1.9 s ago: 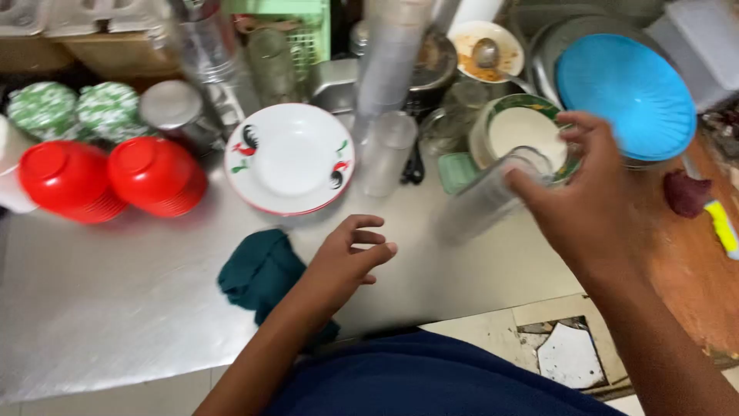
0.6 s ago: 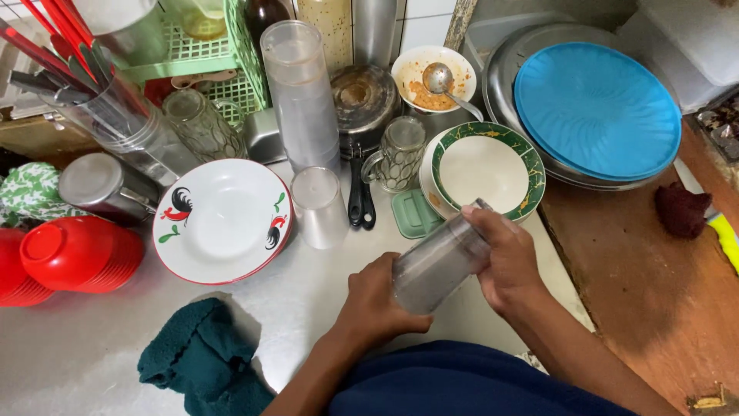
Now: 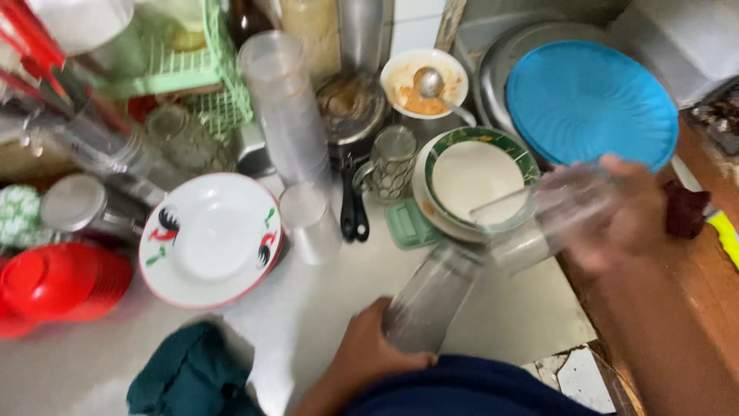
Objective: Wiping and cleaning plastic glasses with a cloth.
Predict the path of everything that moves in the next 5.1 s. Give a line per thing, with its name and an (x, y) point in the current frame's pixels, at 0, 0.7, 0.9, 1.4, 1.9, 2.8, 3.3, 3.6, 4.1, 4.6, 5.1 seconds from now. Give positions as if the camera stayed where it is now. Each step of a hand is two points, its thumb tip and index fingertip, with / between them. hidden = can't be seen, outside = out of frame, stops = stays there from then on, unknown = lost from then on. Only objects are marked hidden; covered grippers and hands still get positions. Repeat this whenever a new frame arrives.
clear plastic glass: (545, 220) (578, 232) (583, 251) (504, 302) (224, 365) (62, 345) (116, 371) (56, 378) (47, 354) (41, 391) outside
stack of clear plastic glasses: (432, 298) (418, 273) (421, 271) (356, 298) stops
dark teal cloth: (194, 374) (194, 374) (194, 374) (194, 374) (194, 374) (251, 316) (143, 294) (159, 283) (161, 316) (172, 280) (184, 296)
left hand: (428, 361)/(400, 305) (418, 318)/(398, 248) (419, 326)/(386, 238) (366, 311)/(365, 281) (232, 398)/(263, 316) (8, 319)/(75, 314) (95, 338)/(138, 322) (7, 317)/(86, 308) outside/(87, 308) outside/(72, 331) outside/(17, 321)
right hand: (612, 158)/(580, 165) (658, 167)/(615, 169) (679, 175)/(614, 176) (571, 207)/(536, 191) (217, 252)/(228, 250) (196, 371)/(178, 315) outside outside outside/(19, 313) outside/(17, 304) outside/(47, 315)

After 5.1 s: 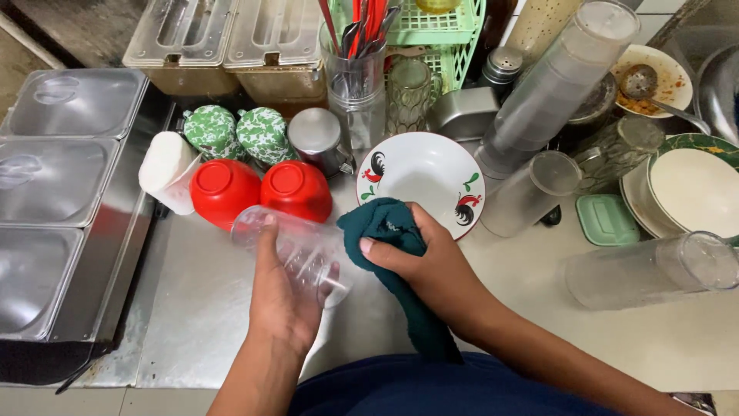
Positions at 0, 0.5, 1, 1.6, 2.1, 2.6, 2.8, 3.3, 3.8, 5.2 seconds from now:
clear plastic glass: (293, 252) (292, 255) (303, 252) (290, 254) (319, 253) (329, 251) (339, 249) (330, 249) (330, 238) (348, 241)
dark teal cloth: (383, 240) (359, 278) (364, 294) (346, 276) (308, 260) (319, 264) (330, 257) (322, 257) (317, 253) (386, 263)
left hand: (267, 220)/(303, 226) (260, 230)/(286, 246) (288, 227)/(315, 224) (269, 229)/(305, 223) (300, 221)/(318, 224) (311, 223)/(341, 220) (297, 211)/(325, 212) (299, 209)/(318, 214) (289, 201)/(314, 200) (319, 210)/(348, 209)
right hand: (367, 245)/(371, 222) (352, 298)/(367, 257) (353, 278)/(356, 249) (356, 287)/(358, 238) (353, 310)/(324, 252) (338, 257)/(322, 224) (352, 265)/(343, 228) (330, 281)/(322, 230) (339, 249)/(327, 214) (387, 274)/(389, 250)

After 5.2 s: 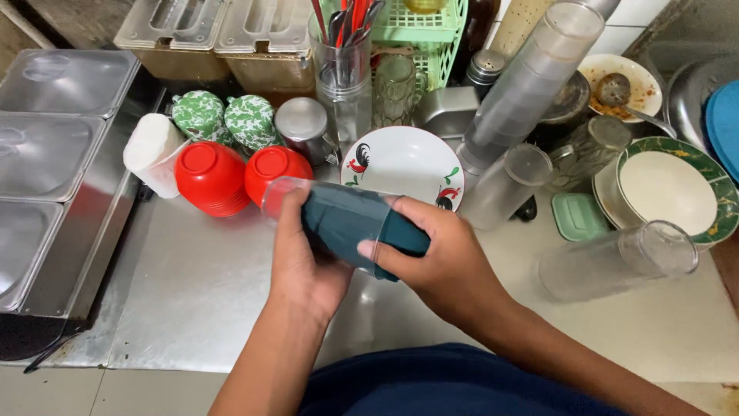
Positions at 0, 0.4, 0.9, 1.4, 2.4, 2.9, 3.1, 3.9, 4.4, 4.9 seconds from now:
clear plastic glass: (329, 220) (345, 217) (347, 212) (342, 208) (351, 227) (332, 275) (341, 274) (354, 257) (330, 252) (334, 266)
dark teal cloth: (360, 226) (372, 227) (379, 223) (354, 219) (410, 212) (422, 220) (429, 226) (398, 200) (384, 237) (381, 253)
left hand: (301, 187)/(330, 190) (326, 187)/(343, 190) (317, 182)/(340, 181) (327, 183)/(342, 184) (348, 186)/(355, 197) (363, 283)/(348, 212) (372, 292)/(364, 221) (331, 206)/(358, 220) (296, 186)/(345, 206) (321, 196)/(350, 214)
right hand: (365, 248)/(368, 228) (376, 249)/(376, 224) (394, 220)/(391, 215) (369, 235)/(359, 200) (397, 218)/(399, 190) (392, 196)/(387, 205) (400, 195)/(385, 196) (375, 203)/(379, 178) (368, 242)/(369, 216) (369, 275)/(367, 229)

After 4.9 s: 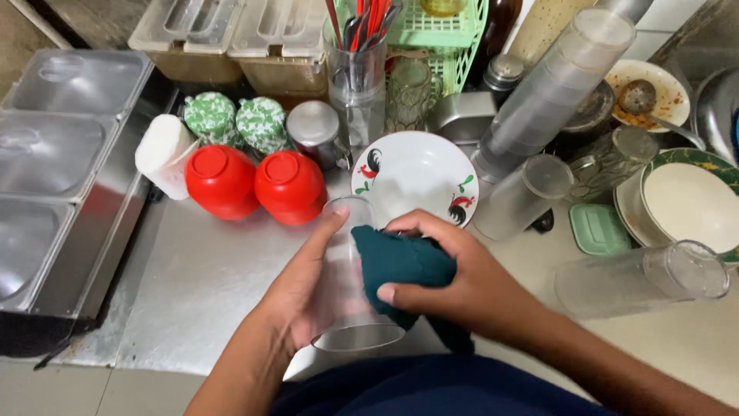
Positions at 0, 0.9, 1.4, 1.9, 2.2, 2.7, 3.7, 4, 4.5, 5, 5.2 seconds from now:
clear plastic glass: (351, 275) (348, 269) (356, 259) (365, 272) (355, 270) (369, 275) (357, 266) (367, 270) (360, 263) (372, 279) (374, 272)
dark teal cloth: (402, 268) (404, 274) (415, 246) (425, 227) (410, 261) (424, 233) (399, 274) (418, 244) (411, 259) (422, 249) (421, 245)
left hand: (341, 204)/(368, 221) (326, 206)/(364, 227) (342, 207)/(368, 225) (354, 214)/(380, 233) (341, 205)/(378, 226) (353, 219)/(387, 241) (351, 226)/(375, 238) (348, 228)/(388, 244) (350, 225)/(371, 244) (362, 235)/(389, 257) (357, 230)/(391, 256)
right hand: (389, 291)/(387, 241) (390, 294)/(379, 244) (392, 278)/(381, 230) (398, 236)/(402, 205) (389, 296)/(379, 236) (396, 253)/(399, 213) (388, 298)/(385, 235) (392, 277)/(394, 223) (393, 279)/(406, 222) (394, 284)/(406, 220) (403, 253)/(423, 211)

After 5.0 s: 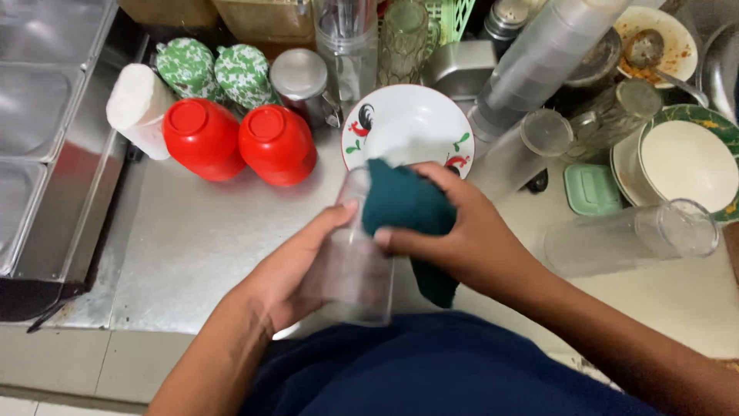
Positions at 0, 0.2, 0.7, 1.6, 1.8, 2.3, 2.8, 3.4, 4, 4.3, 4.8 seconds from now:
clear plastic glass: (358, 248) (361, 241) (347, 240) (358, 236) (345, 239) (346, 235) (352, 236) (354, 228) (356, 220) (380, 233) (365, 251)
dark teal cloth: (410, 215) (409, 211) (393, 225) (421, 191) (397, 224) (404, 206) (415, 192) (420, 192) (405, 199) (420, 170) (396, 214)
left hand: (345, 202)/(376, 224) (341, 197)/(378, 223) (338, 194)/(373, 209) (336, 191)/(379, 218) (321, 192)/(364, 194) (331, 193)/(369, 208) (343, 181)/(375, 192) (347, 172)/(371, 185) (336, 154)/(375, 165) (344, 173)/(393, 195) (325, 192)/(381, 207)
right hand: (380, 253)/(392, 184) (389, 220)/(411, 175) (369, 262)/(377, 192) (384, 207)/(403, 175) (371, 257)/(390, 204) (376, 256)/(383, 204) (389, 190)/(402, 168) (382, 227)/(382, 181) (384, 215)/(403, 156) (389, 187)/(409, 149) (378, 233)/(386, 196)

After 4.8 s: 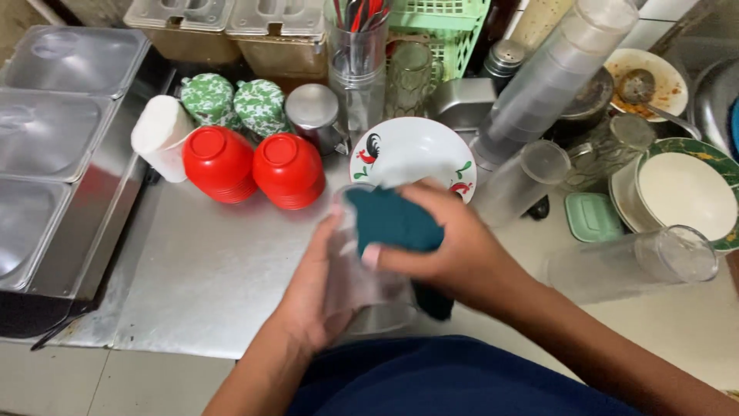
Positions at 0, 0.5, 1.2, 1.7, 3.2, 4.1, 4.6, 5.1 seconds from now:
clear plastic glass: (367, 266) (362, 273) (359, 261) (356, 262) (345, 267) (355, 254) (350, 270) (341, 276)
dark teal cloth: (397, 229) (381, 246) (398, 211) (392, 226) (393, 232) (402, 217) (384, 244) (371, 246)
left hand: (331, 209)/(382, 224) (336, 211)/(384, 221) (331, 207)/(380, 231) (327, 209)/(380, 230) (329, 210)/(365, 241) (334, 210)/(373, 229) (336, 222)/(364, 249) (327, 222)/(367, 242)
right hand: (380, 245)/(388, 212) (366, 277)/(372, 215) (371, 223)/(391, 206) (372, 242)/(389, 208) (361, 269)/(371, 220) (374, 230)/(389, 205) (364, 266)/(381, 212) (353, 284)/(351, 222)

